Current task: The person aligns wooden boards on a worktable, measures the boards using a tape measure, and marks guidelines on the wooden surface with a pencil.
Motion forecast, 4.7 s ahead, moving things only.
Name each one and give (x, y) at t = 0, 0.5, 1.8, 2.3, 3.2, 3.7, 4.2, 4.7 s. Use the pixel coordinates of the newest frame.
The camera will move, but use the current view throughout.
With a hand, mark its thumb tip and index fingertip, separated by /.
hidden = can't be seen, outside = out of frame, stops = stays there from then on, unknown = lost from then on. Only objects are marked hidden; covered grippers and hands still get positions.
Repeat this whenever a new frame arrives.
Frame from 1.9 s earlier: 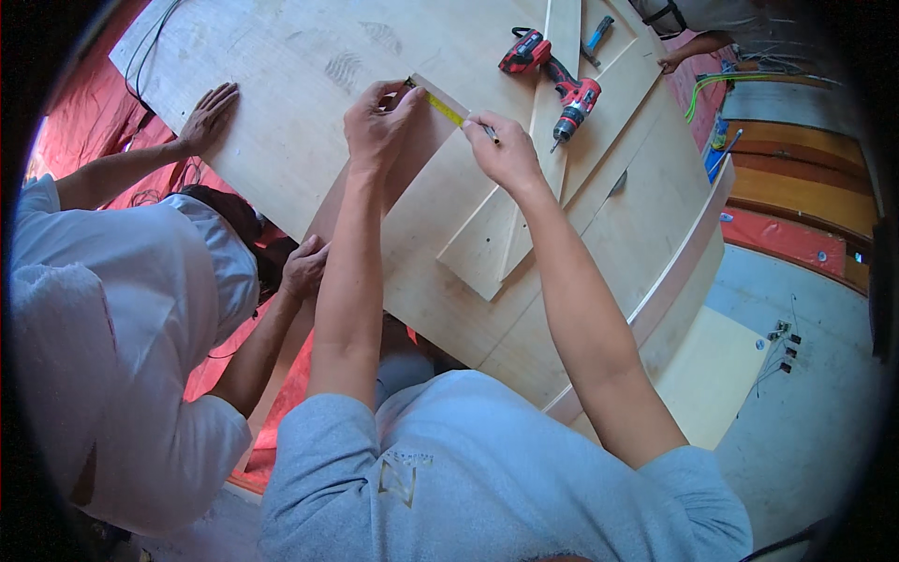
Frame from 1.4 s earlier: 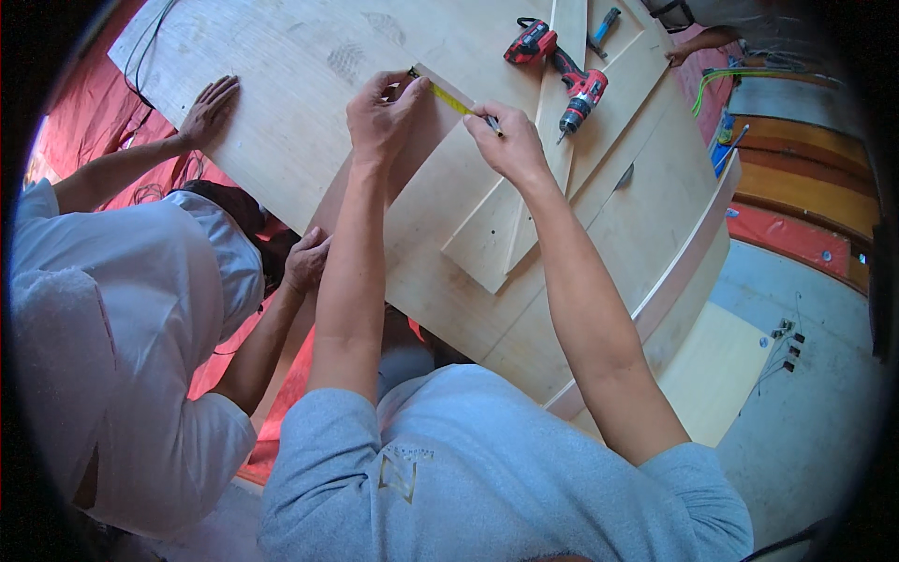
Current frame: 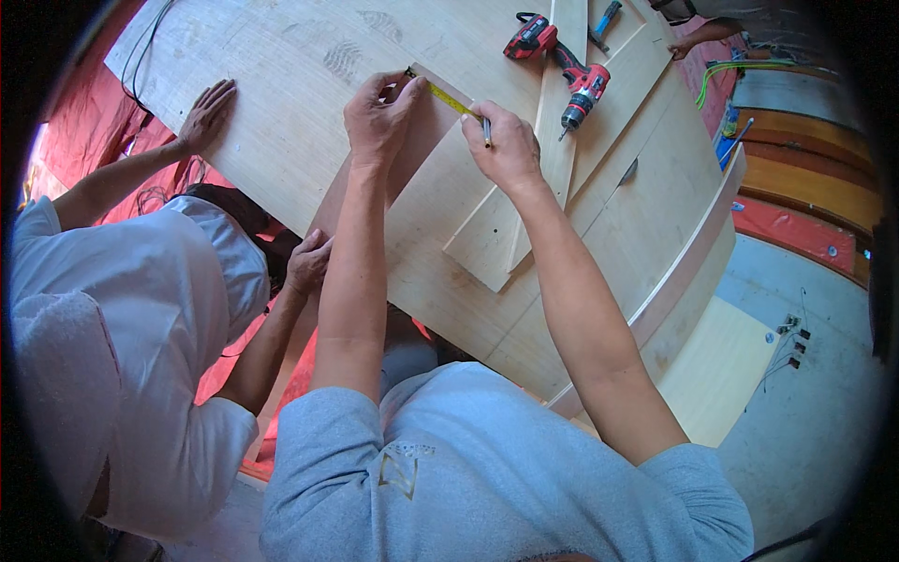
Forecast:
yellow tape measure: (449, 100) (449, 98) (610, 162) (628, 150) stops
pencil: (486, 131) (489, 127) (627, 203) (633, 176) stops
left hand: (420, 83)/(405, 75) (421, 82)/(405, 76) (551, 143)/(551, 134) (616, 136)/(623, 128) (614, 132)/(617, 129) stops
right hand: (465, 118)/(470, 116) (466, 117)/(469, 115) (621, 180)/(618, 177) (636, 165)/(634, 165) stops

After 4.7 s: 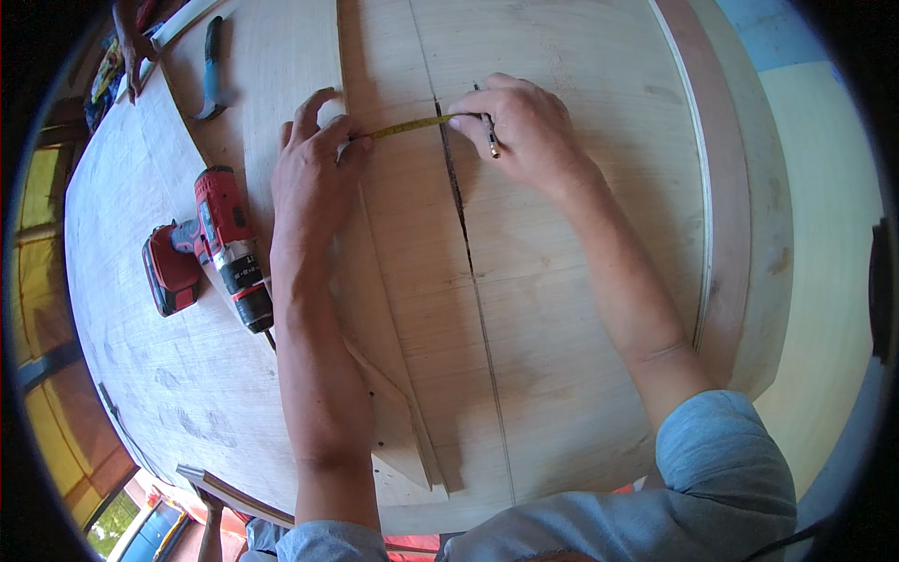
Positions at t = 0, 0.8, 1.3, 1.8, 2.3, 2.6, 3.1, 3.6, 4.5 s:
left hand: (363, 143)/(358, 130) (363, 138)/(357, 129) (363, 140)/(358, 128) (364, 139)/(356, 131) (360, 143)/(355, 130) (362, 147)/(354, 125) (362, 145)/(354, 124) (363, 137)/(358, 127) (373, 229)/(360, 192)

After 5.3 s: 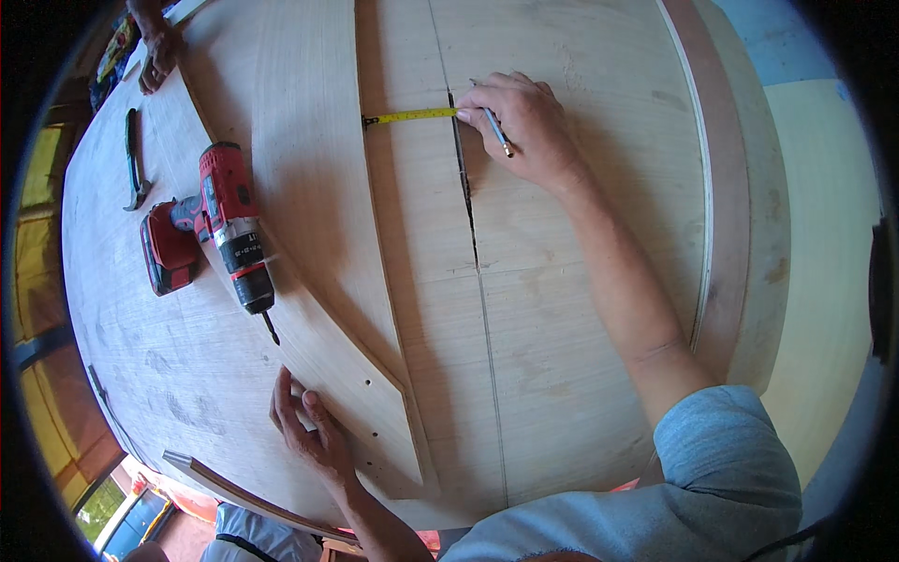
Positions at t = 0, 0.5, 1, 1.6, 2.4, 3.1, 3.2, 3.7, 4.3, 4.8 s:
yellow tape measure: (419, 114) (416, 114) (410, 126) (432, 95) (432, 100) (426, 103) (431, 99) (437, 98) (446, 97) (453, 93)
pencil: (499, 131) (494, 130) (495, 140) (515, 104) (512, 111) (512, 111) (516, 108) (515, 108) (517, 105) (522, 103)
red cordless drill: (218, 214) (218, 214) (218, 214) (218, 214) (233, 206) (322, 547) (332, 557) (336, 554) (371, 555) (355, 557)
left hand: (308, 395)/(284, 374) (330, 396)/(284, 378) (310, 403)/(284, 381) (344, 463)/(333, 455) (204, 237)/(204, 209) (341, 548)/(329, 538) (357, 561)/(341, 551) (359, 558)/(342, 549) outside/(366, 550) outside/(364, 550)
right hand: (466, 112)/(470, 114) (464, 111)/(465, 112) (463, 121)/(462, 112) (475, 96)/(473, 83) (468, 103)/(464, 98) (473, 102)/(470, 88) (475, 100)/(472, 87) (476, 100)/(473, 84) stops

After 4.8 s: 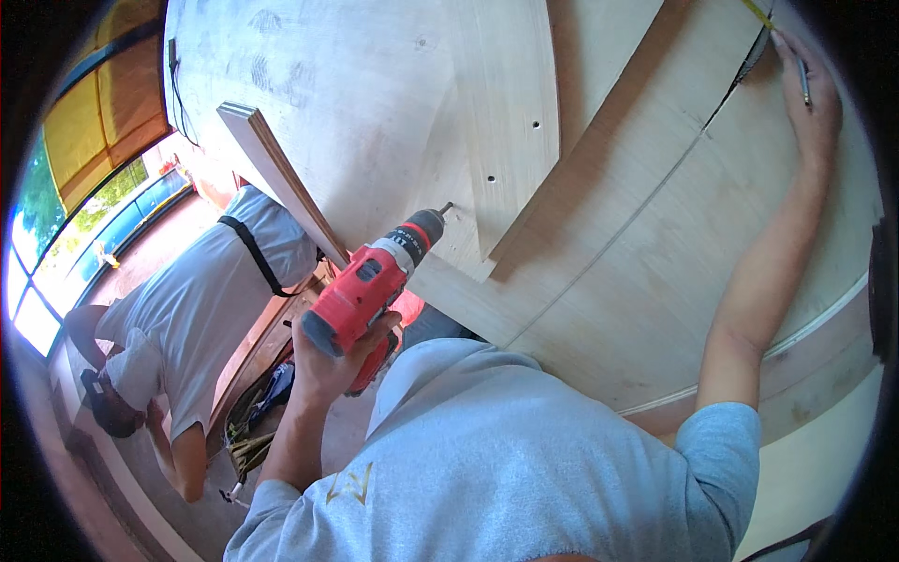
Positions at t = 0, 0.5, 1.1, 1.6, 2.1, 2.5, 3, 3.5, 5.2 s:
yellow tape measure: (759, 13) (763, 18) (765, 22) (767, 25) (756, 16) outside outside stops
pencil: (804, 81) (801, 78) (800, 76) (802, 78) (794, 70) (760, 59) (775, 64) (780, 70) (779, 72)
red cordless drill: (362, 295) (382, 303) (357, 295) (360, 296) (344, 291) (302, 291) (371, 138) (362, 75) (358, 268)
left hand: (391, 322)/(375, 292) (416, 333)/(396, 302) (401, 324)/(381, 287) (396, 327)/(377, 295) (384, 326)/(369, 290) (332, 306)/(322, 279) (380, 156)/(330, 114) (378, 105)/(327, 49) (554, 296)/(562, 278)
right hand: (780, 41)/(780, 27) (782, 42)/(779, 25) (773, 34)/(774, 35) (775, 35)/(774, 35) (768, 29)/(770, 30) (757, 34)/(756, 29) (768, 33)/(766, 31) stops

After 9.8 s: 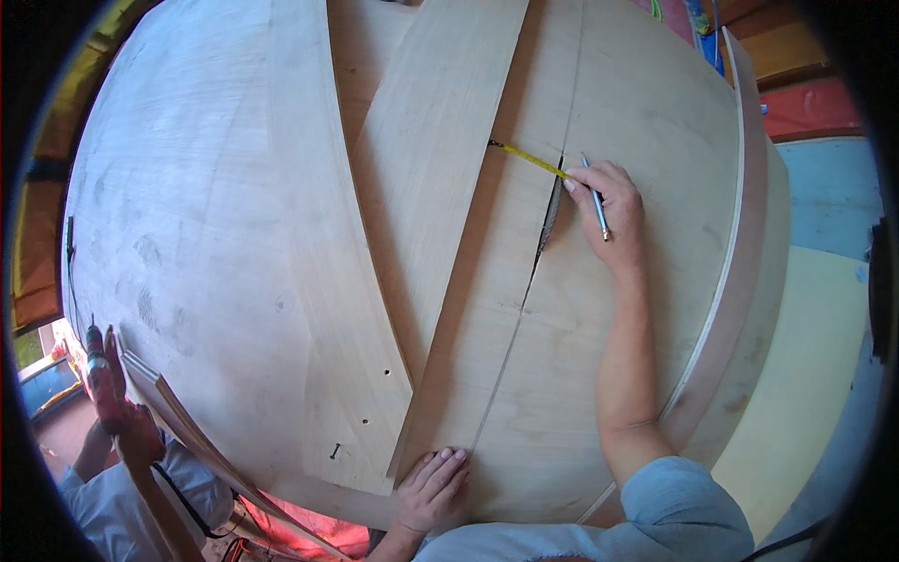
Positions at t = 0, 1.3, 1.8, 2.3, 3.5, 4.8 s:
yellow tape measure: (537, 160) (534, 161) (535, 160) (531, 160) (532, 161) (513, 220)
pencil: (598, 209) (598, 210) (594, 210) (589, 208) (595, 210) (572, 261)
left hand: (462, 477)/(465, 468) (394, 489)/(314, 446) (392, 486)/(313, 444) (388, 485)/(310, 443) (392, 486)/(314, 444) (389, 473)/(308, 434)
right hand: (575, 183)/(576, 177) (573, 182)/(572, 175) (573, 182)/(570, 176) (572, 181)/(568, 176) (572, 182)/(570, 175) (559, 238)/(553, 233)

